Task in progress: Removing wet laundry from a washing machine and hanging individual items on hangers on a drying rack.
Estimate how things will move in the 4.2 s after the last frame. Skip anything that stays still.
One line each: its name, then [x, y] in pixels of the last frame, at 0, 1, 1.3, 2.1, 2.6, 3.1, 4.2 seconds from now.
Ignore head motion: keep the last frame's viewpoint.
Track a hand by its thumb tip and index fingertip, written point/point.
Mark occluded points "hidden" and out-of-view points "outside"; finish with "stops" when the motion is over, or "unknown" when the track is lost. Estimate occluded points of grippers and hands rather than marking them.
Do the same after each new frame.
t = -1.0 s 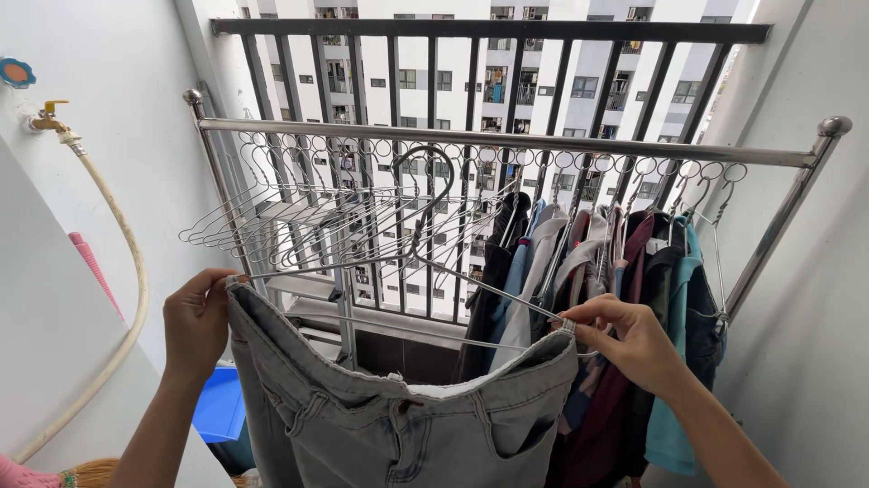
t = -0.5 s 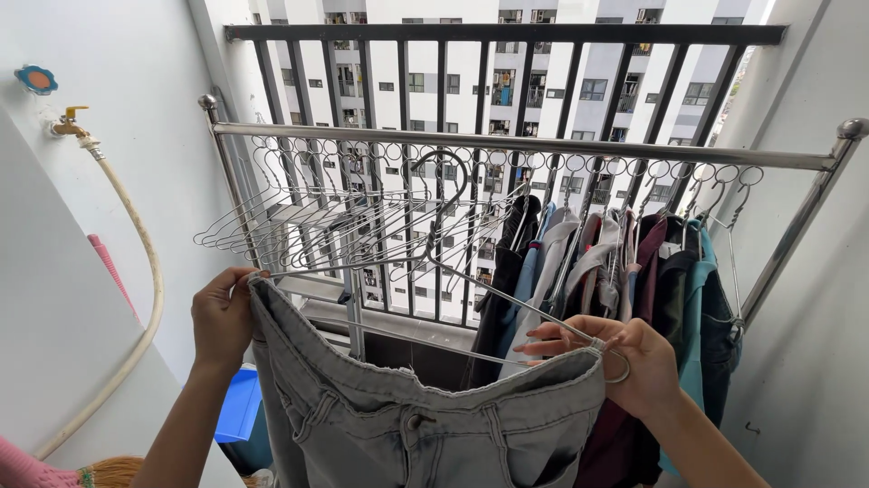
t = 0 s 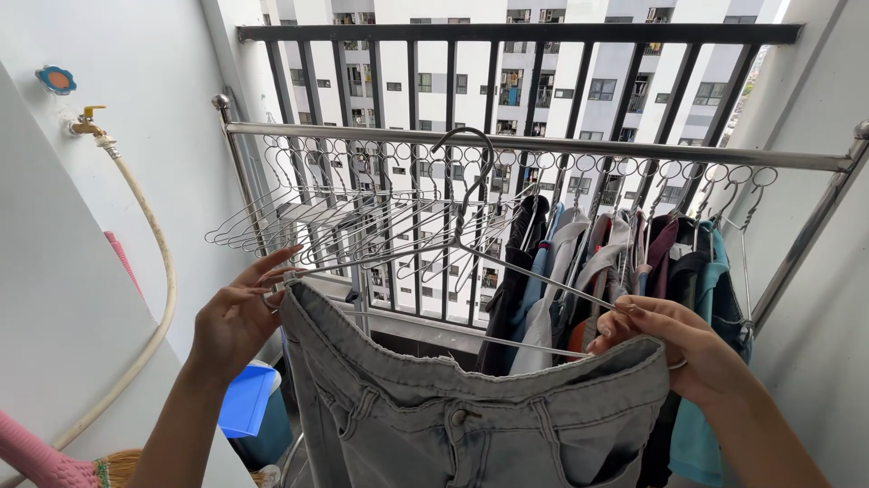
light grey jeans: [468, 431] [485, 419] [479, 419] [505, 430] [510, 443] [477, 398] [493, 301]
metal wire hanger: [458, 248] [479, 252] [477, 256] [520, 286] [542, 292] [519, 268] [522, 217]
left hand: [257, 292]/[292, 248] [310, 249]/[313, 238] [324, 252]/[330, 234] [453, 298]/[439, 282] [505, 317]/[499, 305] [486, 304]/[486, 295] [477, 278]/[465, 257]
right hand: [631, 311]/[623, 324] [596, 353]/[552, 324] [584, 358]/[564, 336] [565, 393]/[571, 373] [546, 388]/[553, 363] [506, 341]/[512, 327] [511, 269]/[514, 263]

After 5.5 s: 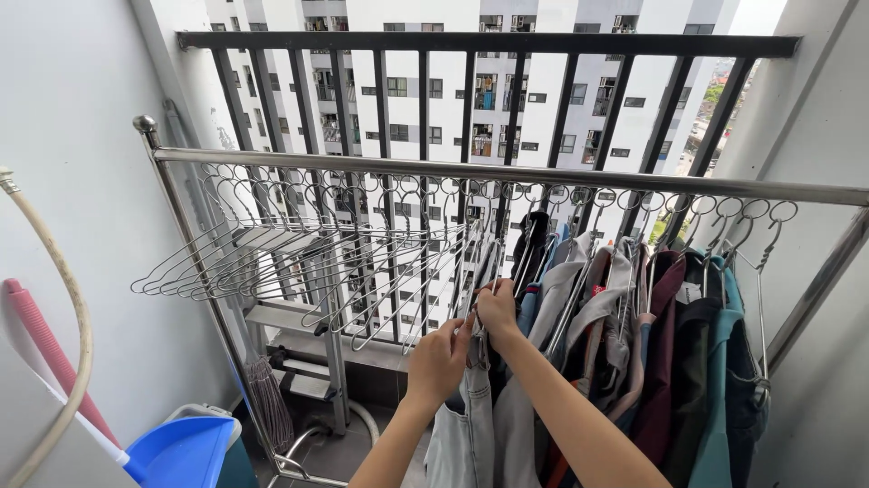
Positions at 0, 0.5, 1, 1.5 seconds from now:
metal wire hanger: [492, 264] [495, 273] [497, 272] [498, 281]
left hand: [469, 323]/[467, 330] [482, 350]/[471, 335] [485, 362]/[474, 348] [490, 363]/[481, 347]
right hand: [489, 294]/[490, 290] [489, 301]/[489, 298] [487, 297]/[486, 296] [487, 327]/[495, 300]

